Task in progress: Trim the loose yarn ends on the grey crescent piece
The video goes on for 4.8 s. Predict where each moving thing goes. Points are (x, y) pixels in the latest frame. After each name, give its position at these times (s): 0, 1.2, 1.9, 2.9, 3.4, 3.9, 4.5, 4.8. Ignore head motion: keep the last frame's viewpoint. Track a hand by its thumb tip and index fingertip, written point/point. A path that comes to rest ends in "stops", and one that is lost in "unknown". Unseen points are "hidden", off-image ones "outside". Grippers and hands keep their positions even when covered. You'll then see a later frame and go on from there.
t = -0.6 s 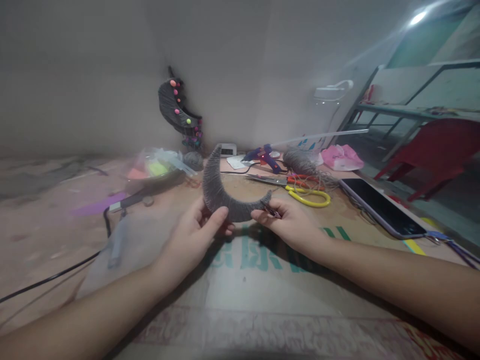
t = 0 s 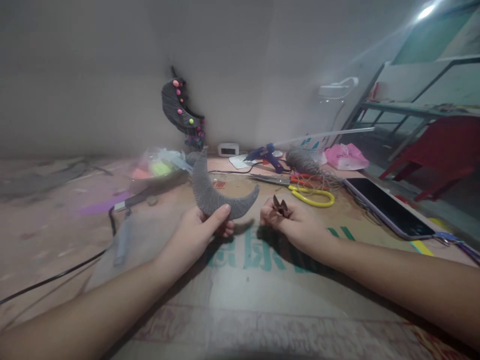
grey yarn-wrapped crescent: (214, 200) (208, 196) (216, 205) (219, 205) (224, 221) (234, 277) (232, 272) (231, 277)
small dark thread snips: (281, 208) (295, 183) (277, 209) (287, 196) (290, 191) (268, 217) (259, 214) (256, 221)
left hand: (235, 206)/(232, 218) (225, 201)/(223, 224) (233, 209)/(232, 228) (236, 213)/(227, 231) (249, 236)/(252, 227) (251, 236)/(245, 247) (243, 227)/(231, 248) (244, 232)/(229, 250)
right hand: (258, 210)/(267, 226) (270, 193)/(263, 207) (250, 219)/(250, 224) (259, 205)/(264, 206) (263, 199)/(272, 212) (244, 230)/(253, 231) (264, 221)/(248, 207) (262, 223)/(247, 212)

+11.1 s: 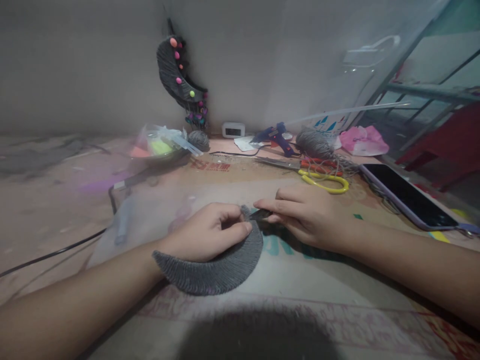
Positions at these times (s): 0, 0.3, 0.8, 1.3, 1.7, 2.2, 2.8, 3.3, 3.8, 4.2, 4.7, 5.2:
grey yarn-wrapped crescent: (233, 268) (234, 268) (245, 259) (257, 263) (256, 261) (256, 262) (259, 261) (259, 263) (252, 258) stops
small dark thread snips: (262, 214) (263, 213) (272, 215) (279, 211) (278, 210) (280, 209) (281, 208) (281, 204) (278, 210) (263, 213) stops
left hand: (252, 225)/(233, 238) (252, 225)/(233, 239) (254, 211)/(243, 236) (250, 213)/(249, 231) (257, 218)/(251, 231) (258, 227)/(243, 244) (259, 234)/(249, 245) (257, 224)/(239, 248) (257, 226)/(242, 242) (252, 224)/(237, 240) (250, 225)/(237, 240) (250, 228)/(236, 242)
right hand: (270, 219)/(256, 207) (269, 217)/(257, 209) (257, 224)/(265, 229) (259, 216)/(268, 226) (259, 216)/(268, 225) (260, 216)/(268, 225) (261, 212)/(266, 224) (261, 211)/(269, 224) (278, 216)/(267, 196) (274, 214)/(261, 205) stops

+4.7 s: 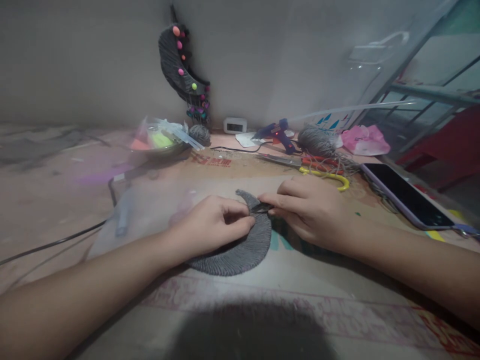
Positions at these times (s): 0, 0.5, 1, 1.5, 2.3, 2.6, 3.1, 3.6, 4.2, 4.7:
small dark thread snips: (263, 208) (263, 210) (266, 208) (266, 205) (267, 209) (267, 209) (266, 210) (265, 209) (277, 192) (282, 211)
left hand: (251, 220)/(237, 234) (250, 223)/(237, 237) (252, 219)/(238, 236) (253, 220)/(237, 235) (251, 224)/(237, 238) (251, 224)/(235, 237) (252, 222)/(238, 236) (251, 223)/(237, 236) (254, 222)/(241, 237) (259, 214)/(248, 234)
right hand: (272, 209)/(259, 201) (272, 210)/(259, 203) (276, 210)/(263, 198) (278, 206)/(265, 199) (278, 208)/(262, 201) (278, 209)/(263, 204) (276, 214)/(262, 201) (275, 212)/(261, 202) (278, 199)/(265, 187) (261, 219)/(270, 225)

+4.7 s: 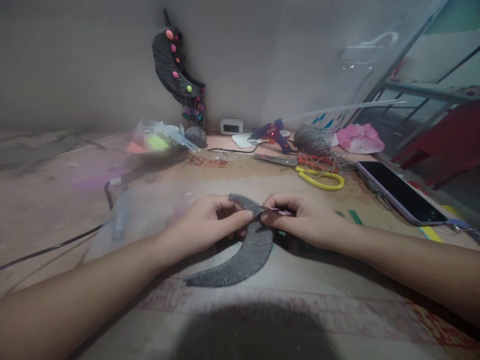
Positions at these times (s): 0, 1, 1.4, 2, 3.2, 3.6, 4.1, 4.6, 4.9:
grey yarn-wrapped crescent: (253, 250) (256, 242) (255, 239) (253, 242) (249, 233) stops
small dark thread snips: (277, 211) (279, 198) (279, 201) (276, 206) (259, 216) (262, 207) (261, 210) stops
left hand: (254, 214)/(244, 234) (258, 227)/(239, 240) (250, 219)/(233, 235) (250, 220)/(232, 234) (247, 216)/(238, 230) (251, 218)/(238, 231) (250, 219)/(237, 232) stops
right hand: (256, 219)/(266, 225) (258, 207)/(272, 218) (258, 210)/(269, 218) (256, 214)/(266, 220) (271, 218)/(260, 209) (272, 211)/(264, 202) (272, 213)/(262, 205) (271, 214)/(261, 208) (270, 214)/(262, 209)

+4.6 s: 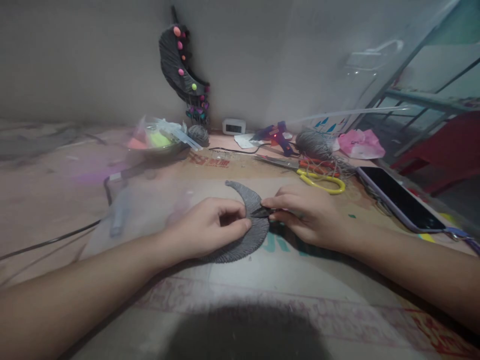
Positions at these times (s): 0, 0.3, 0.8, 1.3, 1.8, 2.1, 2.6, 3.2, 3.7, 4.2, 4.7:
small dark thread snips: (262, 213) (261, 214) (266, 211) (262, 214) (262, 216) (262, 215) (267, 208) (261, 213) (260, 214) (287, 185) (280, 201)
left hand: (250, 222)/(237, 234) (250, 223)/(237, 235) (251, 220)/(237, 233) (251, 223)/(237, 236) (253, 224)/(237, 237) (252, 224)/(237, 237) (251, 220)/(239, 233) (254, 224)/(240, 235) (253, 224)/(242, 236) (254, 221)/(244, 234) (253, 212)/(233, 229)
right hand: (273, 215)/(263, 209) (271, 216)/(263, 210) (273, 217)/(264, 207) (273, 217)/(262, 209) (272, 219)/(262, 212) (271, 217)/(262, 213) (277, 213)/(268, 201) (272, 216)/(262, 206) (271, 214)/(261, 208) (276, 196)/(275, 183) (262, 209)/(270, 217)

